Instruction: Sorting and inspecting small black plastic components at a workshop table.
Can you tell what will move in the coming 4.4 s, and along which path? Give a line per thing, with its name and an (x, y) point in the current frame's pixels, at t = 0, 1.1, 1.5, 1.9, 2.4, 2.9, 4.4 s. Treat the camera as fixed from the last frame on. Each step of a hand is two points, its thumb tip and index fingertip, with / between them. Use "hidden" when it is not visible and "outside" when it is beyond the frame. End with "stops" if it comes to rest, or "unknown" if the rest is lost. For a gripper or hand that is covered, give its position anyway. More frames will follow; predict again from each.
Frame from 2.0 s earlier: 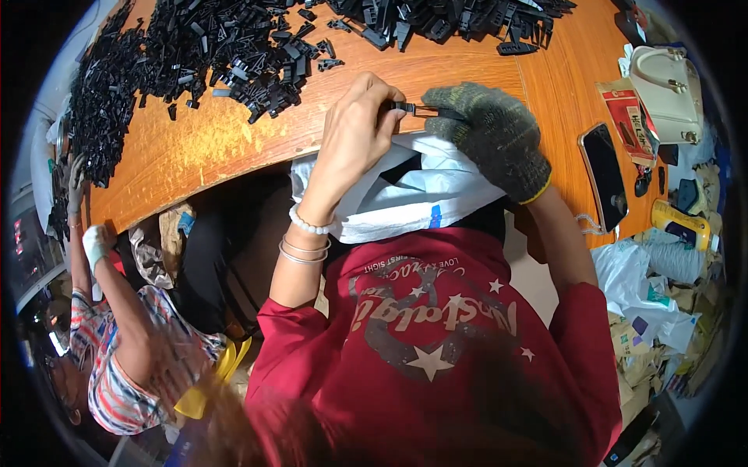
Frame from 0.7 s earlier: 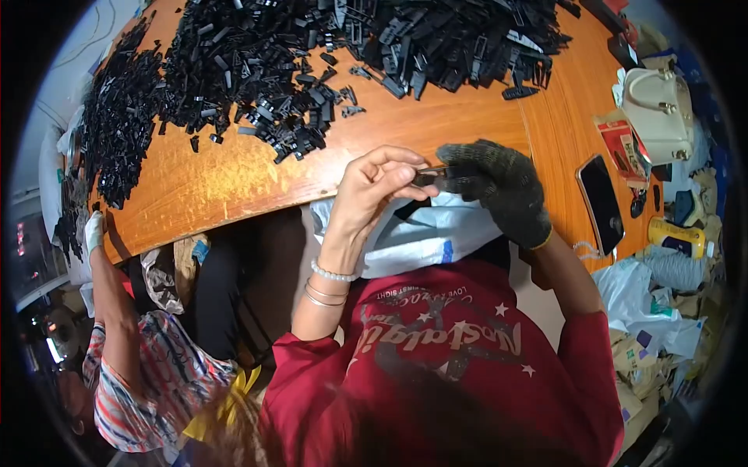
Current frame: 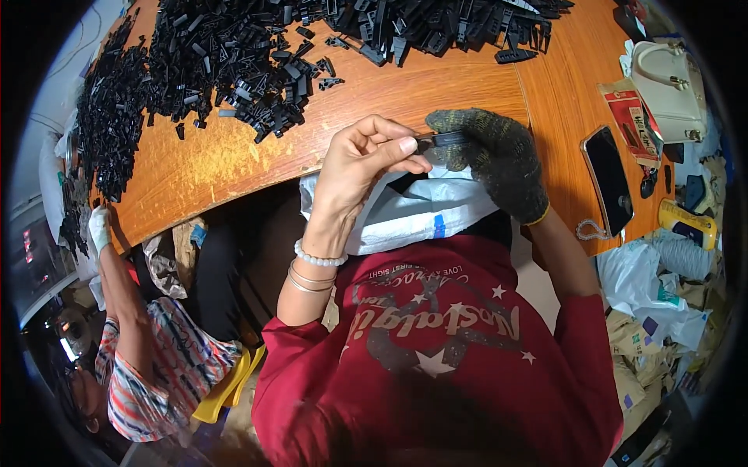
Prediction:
long black plastic clip body with wire loop: hidden (352, 21) (406, 102) (414, 98) (435, 104) (419, 108) hidden
small black plastic lever: hidden hidden hidden (375, 99) (399, 108) (399, 109) hidden
left hand: (408, 137)/(410, 136) (387, 72)/(366, 47) (394, 110)/(386, 91) (370, 102)/(366, 92) (392, 116)/(381, 106) (394, 118)/(386, 108) (399, 56)/(360, 46)
right hand: (452, 145)/(440, 121) (439, 153)/(422, 133) (426, 140)/(430, 99) (424, 121)/(422, 96) (440, 121)/(432, 96) (438, 121)/(418, 95) (445, 193)/(433, 167)

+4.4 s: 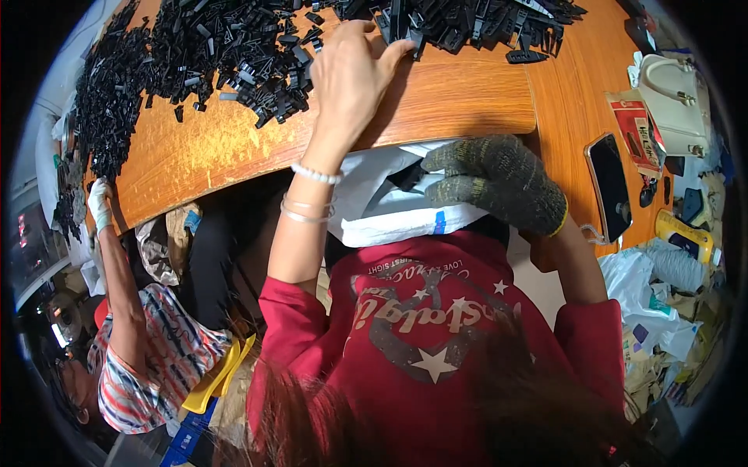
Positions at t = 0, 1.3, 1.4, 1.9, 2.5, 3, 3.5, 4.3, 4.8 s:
long black plastic clip body with wire loop: (395, 28) (442, 104) (436, 105) hidden hidden (444, 134) hidden hidden hidden
small black plastic lever: hidden (408, 105) (408, 107) hidden hidden (415, 139) hidden hidden hidden
long black plastic clip body with wire loop: hidden hidden hidden hidden hidden hidden hidden (400, 65) (438, 96)
left hand: (410, 50)/(371, 37) (408, 113)/(403, 102) (408, 116)/(403, 105) (408, 120)/(398, 111) (404, 108)/(400, 96) (402, 130)/(415, 126) (386, 148)/(381, 151) (412, 82)/(396, 98) (360, 71)/(367, 57)
right hand: (448, 189)/(437, 163) (448, 127)/(435, 98) (444, 129)/(430, 97) (422, 135)/(411, 113) (414, 101)/(415, 88) (452, 153)/(431, 127) (451, 180)/(443, 153) (425, 125)/(416, 77) (430, 122)/(429, 93)

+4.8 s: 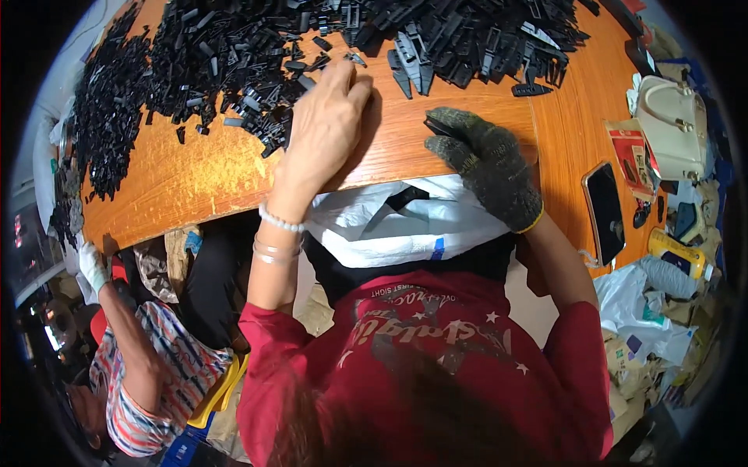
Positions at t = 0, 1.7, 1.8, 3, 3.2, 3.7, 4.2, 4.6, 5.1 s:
long black plastic clip body with wire loop: (444, 128) (450, 154) (452, 155) hidden hidden hidden hidden hidden hidden
long black plastic clip body with wire loop: hidden hidden hidden (398, 112) (411, 130) (418, 124) (431, 134) (421, 136) (426, 149)
small black plastic lever: hidden hidden hidden hidden hidden hidden (395, 135) (394, 136) (396, 152)
left hand: (366, 101)/(374, 86) (389, 143)/(406, 137) (391, 144)/(410, 141) (389, 114)/(389, 111) (405, 124)/(406, 121) (351, 67)/(358, 54) (396, 142)/(393, 129) (399, 144)/(393, 135) (392, 147)/(386, 137)
right hand: (435, 155)/(435, 125) (457, 166)/(445, 132) (456, 169)/(443, 135) (417, 140)/(400, 114) (423, 132)/(415, 102) (427, 139)/(429, 114) (440, 154)/(431, 130) (441, 156)/(426, 130) (419, 169)/(405, 142)

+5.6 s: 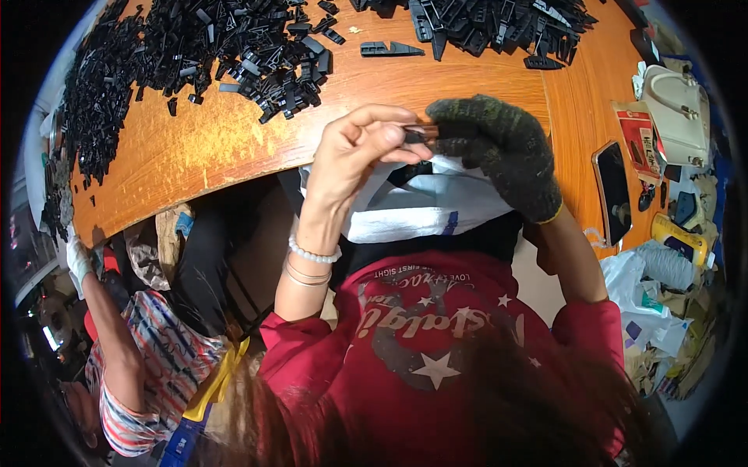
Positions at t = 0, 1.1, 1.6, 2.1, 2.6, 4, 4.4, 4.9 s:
long black plastic clip body with wire loop: (392, 49) (483, 92) (467, 101) (457, 114) hidden hidden hidden hidden
long black plastic clip body with wire loop: hidden hidden (440, 43) (440, 43) (440, 43) (440, 43) (430, 69) (451, 108)
left hand: (393, 124)/(411, 115) (369, 60)/(372, 46) (422, 111)/(425, 98) (424, 119)/(426, 106) (423, 126)/(424, 109) (451, 79)/(418, 85) (424, 89)/(405, 106) (347, 38)/(340, 33)
right hand: (458, 147)/(439, 109) (460, 108)/(452, 89) (478, 126)/(466, 97) (453, 129)/(453, 103) (449, 130)/(452, 111) (458, 197)/(441, 178) (462, 134)/(461, 122) (453, 124)/(450, 101)

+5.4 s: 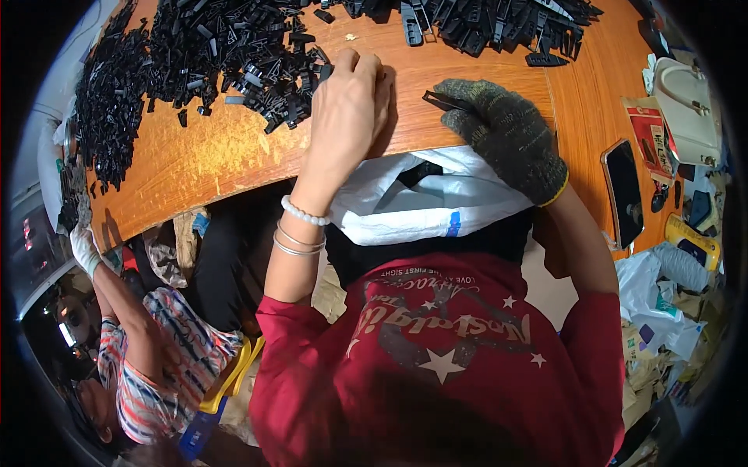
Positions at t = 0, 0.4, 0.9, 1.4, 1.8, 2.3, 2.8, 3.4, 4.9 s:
long black plastic clip body with wire loop: (450, 104) (451, 103) (448, 108) (438, 105) (431, 102) (466, 136) hidden hidden hidden
small black plastic lever: hidden (385, 92) (408, 100) (405, 106) (406, 104) (438, 135) hidden hidden hidden
left hand: (390, 79)/(372, 77) (371, 97)/(385, 72) (406, 106)/(403, 94) (410, 115)/(404, 106) (404, 114)/(399, 102) (426, 129)/(425, 125) (384, 79)/(375, 77) (389, 47)/(381, 46) (560, 402)/(527, 430)
right hand: (451, 121)/(449, 91) (450, 120)/(451, 91) (455, 126)/(442, 96) (439, 142)/(409, 111) (441, 123)/(425, 99) (448, 151)/(439, 118) (458, 193)/(450, 167) (477, 166)/(468, 160) (587, 294)/(581, 298)

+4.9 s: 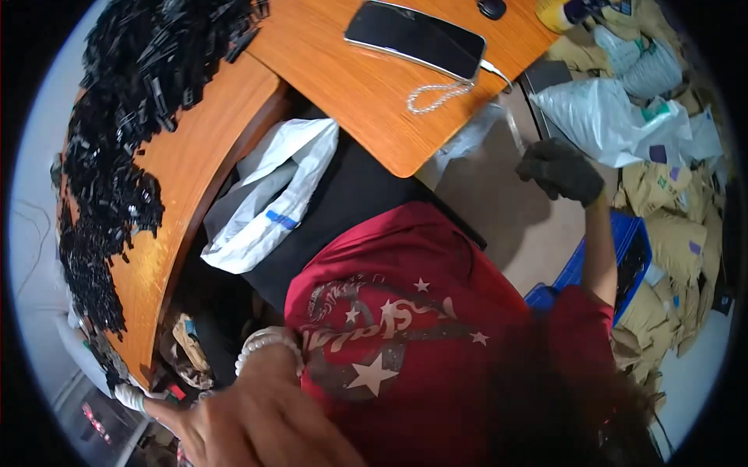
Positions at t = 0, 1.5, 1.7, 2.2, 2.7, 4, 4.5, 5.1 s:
pile of long black plastic clip bodies: (158, 53) (158, 53) (158, 53) (193, 37) (200, 40) (195, 50) stops
pile of small black plastic levers: (107, 193) (107, 193) (107, 193) (107, 193) (107, 193) (127, 187) (145, 173) (138, 182)
left hand: (317, 337)/(266, 385) outside (188, 427)/(205, 421) (161, 64)/(150, 63) (193, 62)/(182, 70) (114, 219)/(115, 223) (119, 191)/(119, 199) (134, 187)/(130, 186)
right hand: (524, 167)/(526, 177) (543, 121)/(541, 126) (560, 60)/(551, 54) (225, 178)/(207, 168) (229, 178)/(216, 174) (248, 190)/(219, 200) (238, 201)/(208, 206) (252, 186)/(221, 188)

